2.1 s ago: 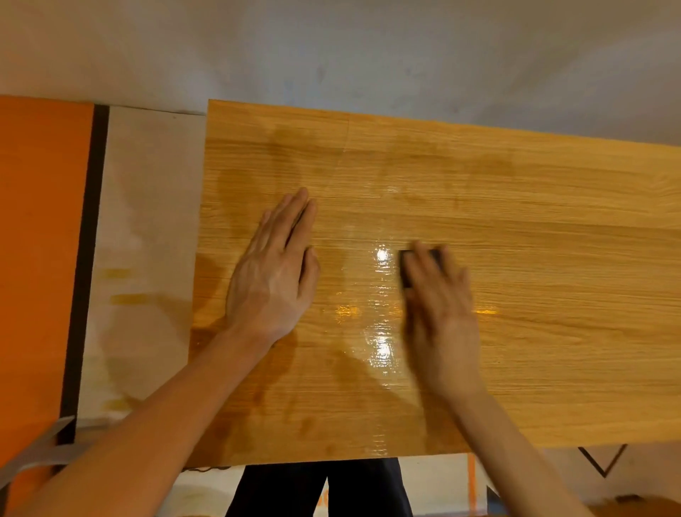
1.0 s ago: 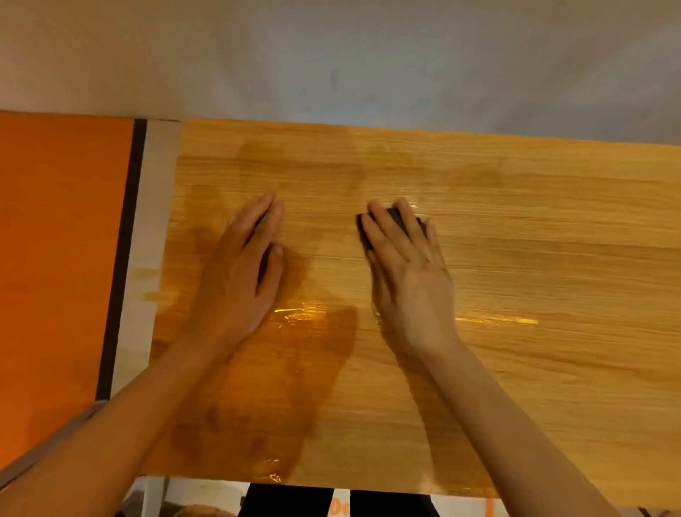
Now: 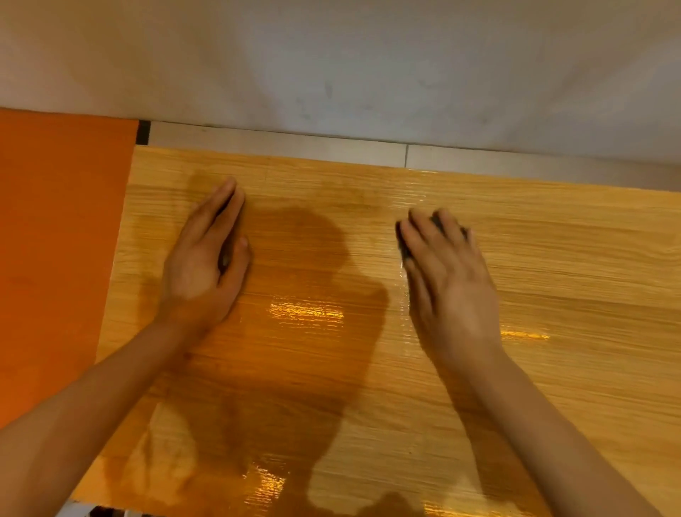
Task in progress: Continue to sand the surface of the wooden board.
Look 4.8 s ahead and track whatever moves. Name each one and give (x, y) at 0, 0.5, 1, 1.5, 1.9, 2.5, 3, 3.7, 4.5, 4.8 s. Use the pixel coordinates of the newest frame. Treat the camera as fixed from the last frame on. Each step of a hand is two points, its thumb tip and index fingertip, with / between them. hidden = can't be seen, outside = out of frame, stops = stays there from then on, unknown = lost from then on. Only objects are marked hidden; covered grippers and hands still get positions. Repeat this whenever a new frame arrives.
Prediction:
black folded sandpaper: (428, 238) (379, 201) (335, 183) (288, 165) (471, 173) (406, 161) (300, 155) (156, 134) (214, 191) (182, 251)
left hand: (242, 235)/(237, 189) (242, 234)/(234, 189) (241, 233)/(236, 187) (241, 232)/(237, 188) (241, 234)/(234, 187) (240, 232)/(234, 188) (212, 243)/(205, 196) (166, 286)/(158, 243) (161, 287)/(156, 240) (158, 287)/(151, 242)
right hand: (416, 256)/(408, 220) (363, 219)/(357, 184) (319, 208)/(316, 167) (271, 183)/(273, 149) (460, 183)/(470, 152) (389, 151)/(401, 159) (288, 160)/(295, 140) (128, 129)/(161, 139) (205, 211)/(208, 168) (177, 278)/(171, 237)

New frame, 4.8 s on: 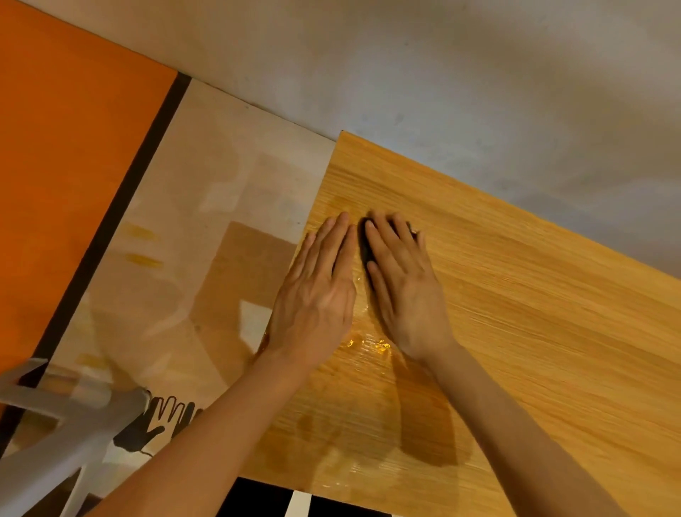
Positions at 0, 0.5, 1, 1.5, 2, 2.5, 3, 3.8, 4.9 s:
black folded sandpaper: (383, 240) (372, 212) (347, 203) (356, 188) (325, 141) (313, 186) (342, 170) (318, 312) (449, 360)
left hand: (346, 266)/(345, 222) (344, 264)/(338, 221) (331, 336)/(302, 291) (331, 333)/(302, 289) (326, 331)/(297, 290) (327, 330)/(298, 289) (324, 345)/(293, 305) (308, 368)/(274, 331) (310, 367)/(277, 325)
right hand: (372, 263)/(371, 224) (365, 229)/(360, 192) (344, 223)/(331, 187) (358, 207)/(341, 172) (306, 143)/(305, 137) (303, 182)/(308, 187) (337, 173)/(327, 139) (322, 335)/(299, 300) (456, 375)/(429, 341)

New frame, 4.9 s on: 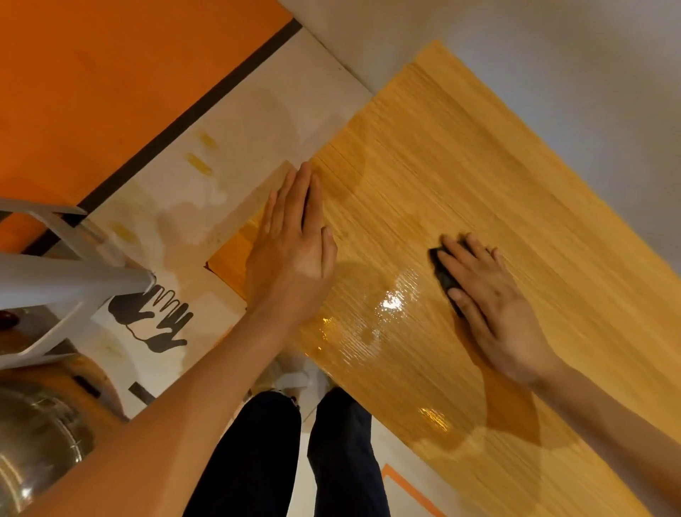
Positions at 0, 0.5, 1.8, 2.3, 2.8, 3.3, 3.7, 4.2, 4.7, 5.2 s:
black folded sandpaper: (456, 272) (448, 262) (313, 174) (277, 187) (268, 198) (278, 189) (323, 279) (324, 237) (358, 288) (362, 345)
left hand: (323, 220)/(309, 171) (321, 217)/(305, 171) (274, 266)/(247, 227) (271, 275)/(248, 230) (258, 302)/(216, 263) (260, 300)/(221, 261) (261, 298)/(221, 262) (265, 304)/(217, 267) (274, 303)/(221, 267) (276, 306)/(220, 270)
right hand: (457, 288)/(443, 248) (448, 285)/(428, 250) (313, 189)/(295, 166) (252, 184)/(269, 196) (244, 190)/(263, 205) (272, 193)/(257, 174) (326, 305)/(303, 280) (334, 253)/(310, 229) (364, 310)/(341, 281) (362, 373)/(340, 342)

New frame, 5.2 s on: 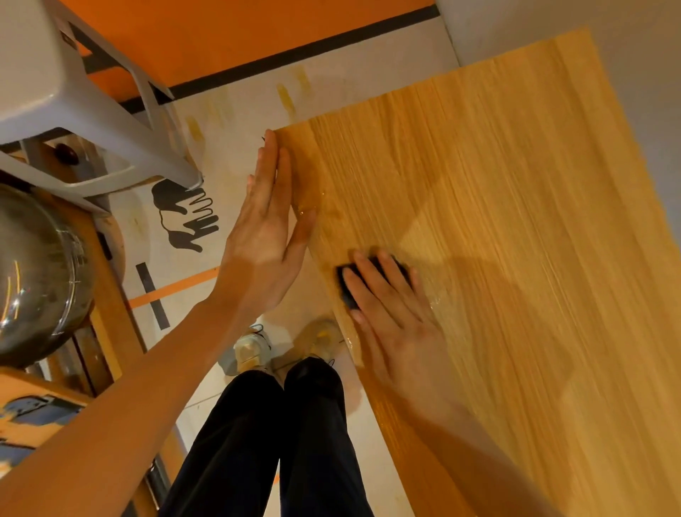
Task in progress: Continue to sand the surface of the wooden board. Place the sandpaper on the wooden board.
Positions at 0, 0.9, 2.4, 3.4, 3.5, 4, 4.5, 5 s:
black folded sandpaper: (371, 284) (340, 267) (271, 141) (355, 332) (382, 343) (465, 362) (417, 324) (424, 319)
left hand: (310, 205)/(276, 147) (285, 205)/(269, 158) (244, 161)/(268, 127) (267, 265)/(277, 215) (293, 271)/(304, 220) (458, 331)/(458, 259) (392, 314)/(382, 296) (406, 287)/(448, 281)
right hand: (359, 310)/(352, 271) (332, 289)/(323, 252) (271, 175)/(270, 122) (353, 372)/(347, 299) (363, 362)/(382, 295) (476, 360)/(474, 334) (468, 320)/(462, 303) (419, 342)/(456, 316)

